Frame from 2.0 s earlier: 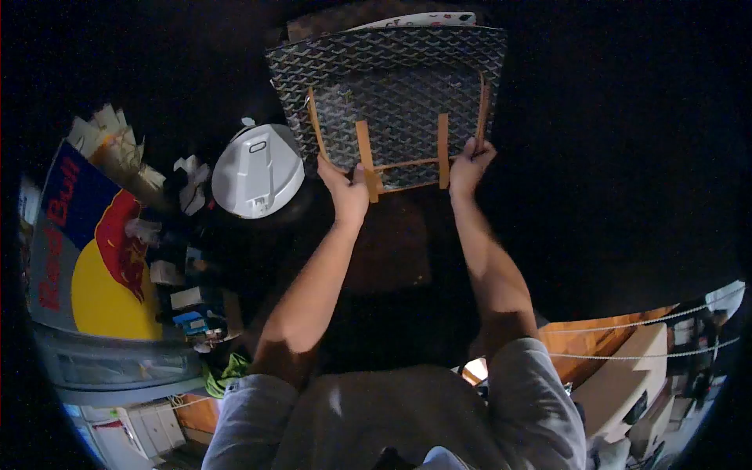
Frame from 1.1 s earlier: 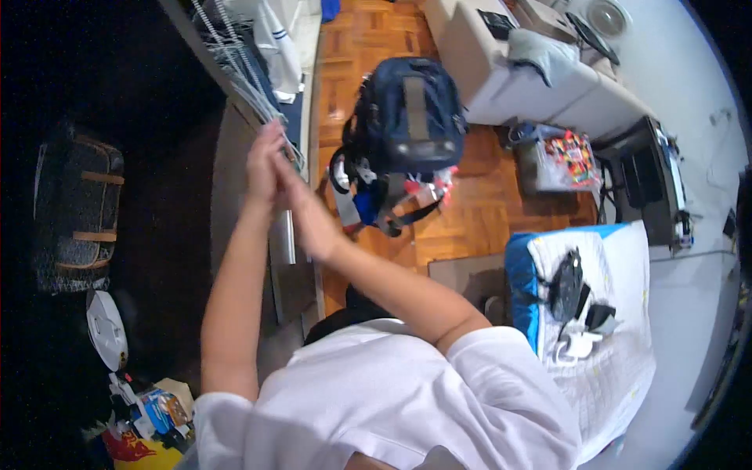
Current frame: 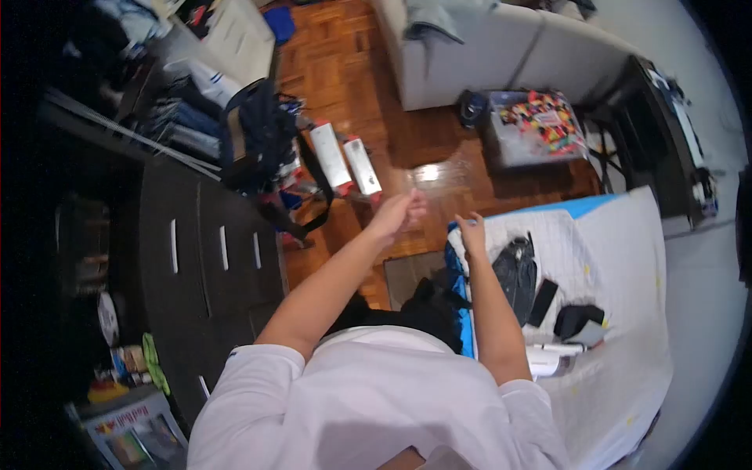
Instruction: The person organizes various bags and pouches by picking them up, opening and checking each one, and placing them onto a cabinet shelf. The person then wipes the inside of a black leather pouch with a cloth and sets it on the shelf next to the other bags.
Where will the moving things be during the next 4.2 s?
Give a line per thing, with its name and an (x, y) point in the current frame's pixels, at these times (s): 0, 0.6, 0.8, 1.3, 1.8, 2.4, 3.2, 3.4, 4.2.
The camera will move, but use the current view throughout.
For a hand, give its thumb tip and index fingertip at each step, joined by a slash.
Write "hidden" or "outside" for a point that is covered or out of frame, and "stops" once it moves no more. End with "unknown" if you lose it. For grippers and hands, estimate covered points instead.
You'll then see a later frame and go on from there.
navy blue sling backpack: (256, 135) (250, 137) (255, 137) (217, 197) (150, 263) (53, 246) (82, 245) (107, 241) (95, 208)
left hand: (413, 188)/(423, 197) (212, 134)/(214, 143) (222, 128)/(223, 135) (178, 214)/(185, 206) (127, 285)/(146, 253) (80, 305)/(85, 251) (72, 282)/(71, 273) (81, 261)/(82, 250) (102, 221)/(99, 240)
right hand: (454, 217)/(465, 214) (247, 120)/(277, 93) (249, 119)/(272, 94) (218, 200)/(217, 192) (134, 222)/(130, 218) unknown

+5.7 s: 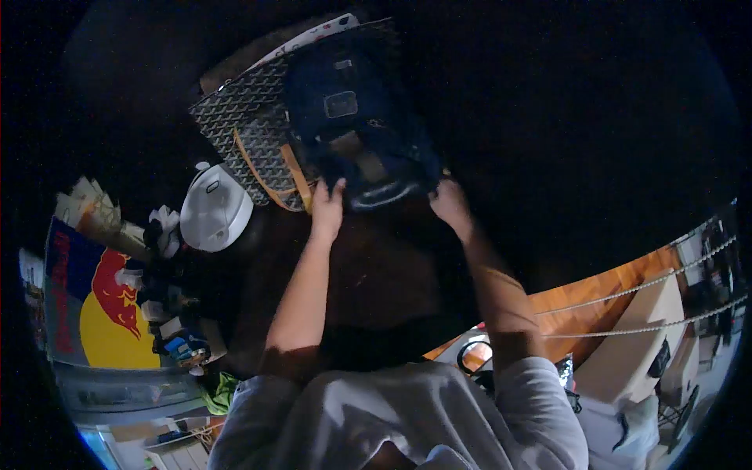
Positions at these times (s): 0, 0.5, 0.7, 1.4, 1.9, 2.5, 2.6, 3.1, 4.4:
navy blue sling backpack: (355, 123) (365, 121) (368, 115) (380, 129) (394, 140) (379, 156) (373, 155) (358, 170) (417, 127)
left hand: (342, 180)/(331, 174) (373, 161)/(319, 140) (380, 139)/(365, 106) (407, 121)/(398, 121) (356, 169)/(352, 171) (348, 213)/(341, 186) (360, 215)/(338, 183) (338, 164)/(274, 152) (413, 214)/(356, 156)
right hand: (433, 193)/(436, 183) (403, 134)/(422, 114) (403, 125)/(418, 110) (412, 136)/(415, 121) (437, 137)/(443, 137) (353, 202)/(343, 196) (344, 197)/(340, 191) (317, 90)/(328, 85) (419, 194)/(463, 174)

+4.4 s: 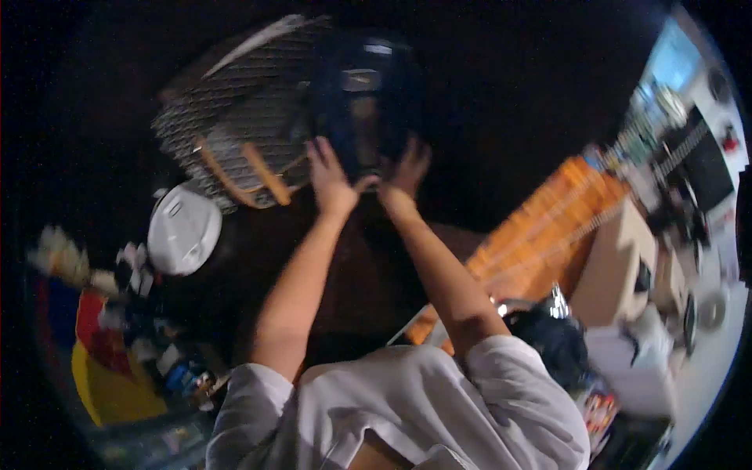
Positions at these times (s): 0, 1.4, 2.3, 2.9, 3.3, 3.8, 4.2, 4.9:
black belt bag: (550, 343) (578, 377) outside outside (324, 438) (375, 288) (361, 276) (352, 294)
left hand: (379, 179)/(319, 136) (561, 339)/(554, 334) (470, 433)/(499, 408) (447, 458)/(469, 438) (311, 281)/(269, 218) (259, 295)/(246, 297) (422, 245)/(412, 223) (418, 286)/(406, 272)
right hand: (378, 163)/(415, 135) (560, 391)/(561, 384) (523, 462)/(549, 414) unknown

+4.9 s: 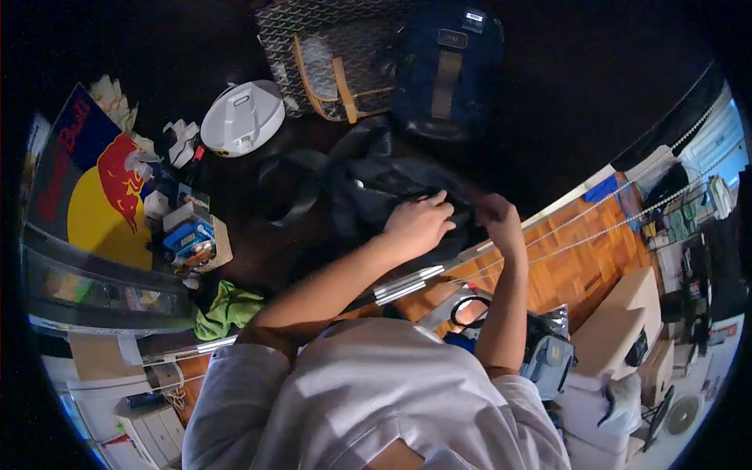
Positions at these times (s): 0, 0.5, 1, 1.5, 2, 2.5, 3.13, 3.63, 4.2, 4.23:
black belt bag: (394, 202) (404, 194) (436, 195) (431, 179) (410, 236) (439, 176) (531, 25) outside outside outside
left hand: (452, 226)/(446, 209) (477, 202)/(481, 190) (411, 146)/(410, 151) (364, 133)/(369, 146) (387, 166)/(373, 152) (387, 158)/(377, 66) (384, 101)/(355, 63) unknown
right hand: (478, 206)/(480, 198) (504, 196)/(493, 192) (496, 192)/(489, 194) (484, 175)/(497, 157) (480, 235)/(485, 229) (515, 169)/(513, 160) unknown

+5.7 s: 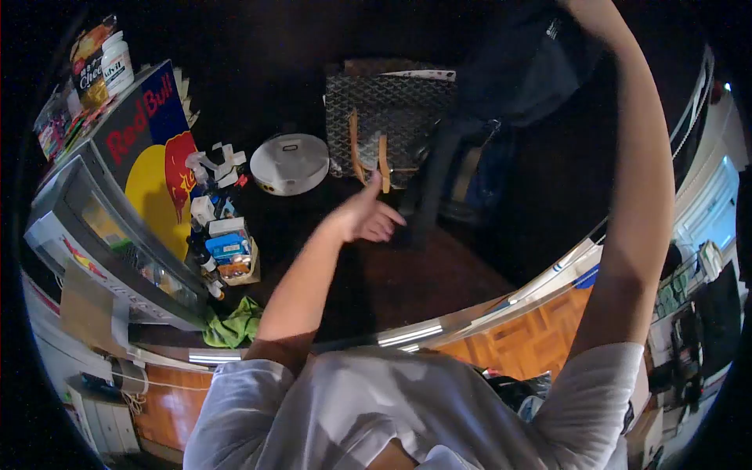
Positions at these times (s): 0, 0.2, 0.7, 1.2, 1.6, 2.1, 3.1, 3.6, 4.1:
black belt bag: (531, 68) (525, 75) (538, 102) (476, 201) (444, 238) (474, 222) (456, 210) stops
grey Carhartt shoulder pouch: (537, 419) (537, 419) (537, 419) (537, 419) (537, 419) (537, 419) (537, 419) (529, 426) (584, 400)
left hand: (372, 171)/(395, 218) (386, 170)/(426, 209) (368, 169)/(374, 171) (445, 147)/(450, 118) (430, 238)/(433, 206) (462, 227)/(474, 197) (509, 312)/(523, 306) (528, 407)/(530, 393) (574, 396)/(584, 390)
right hand: (568, 4)/outside (572, 12)/outside (608, 36)/(593, 4) (514, 144)/(501, 118) (486, 225)/(495, 209) (503, 227)/(524, 218) (532, 374)/(548, 387) (522, 442)/(523, 451) (557, 423)/(567, 421)

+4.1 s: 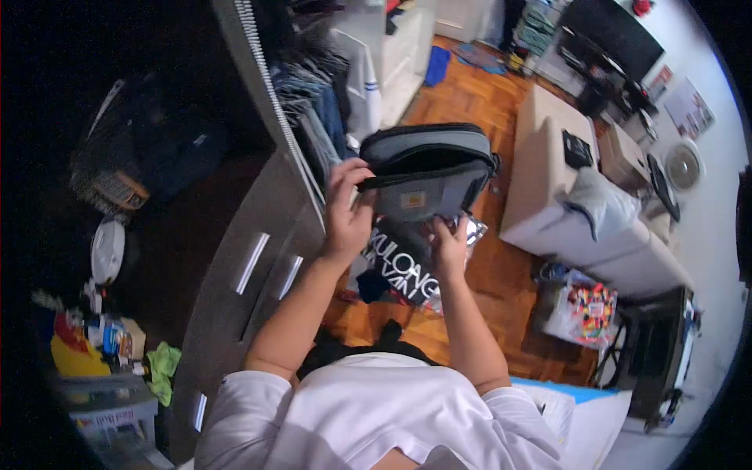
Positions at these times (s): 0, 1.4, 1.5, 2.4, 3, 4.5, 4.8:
grey Carhartt shoulder pouch: (425, 176) (144, 256) (143, 257) (161, 252) (78, 223) (155, 255) (152, 269)
left hand: (369, 189)/(368, 174) (183, 237)/(179, 224) (182, 237)/(179, 226) (128, 261)/(135, 263) (191, 273)/(161, 235) (125, 273)/(132, 261) (114, 245)/(121, 235)
right hand: (438, 220)/(455, 207) (184, 245)/(180, 213) (181, 252)/(177, 195) (191, 250)/(185, 215) (71, 173)/(80, 160) (180, 231)/(169, 193) (161, 211)/(158, 201)

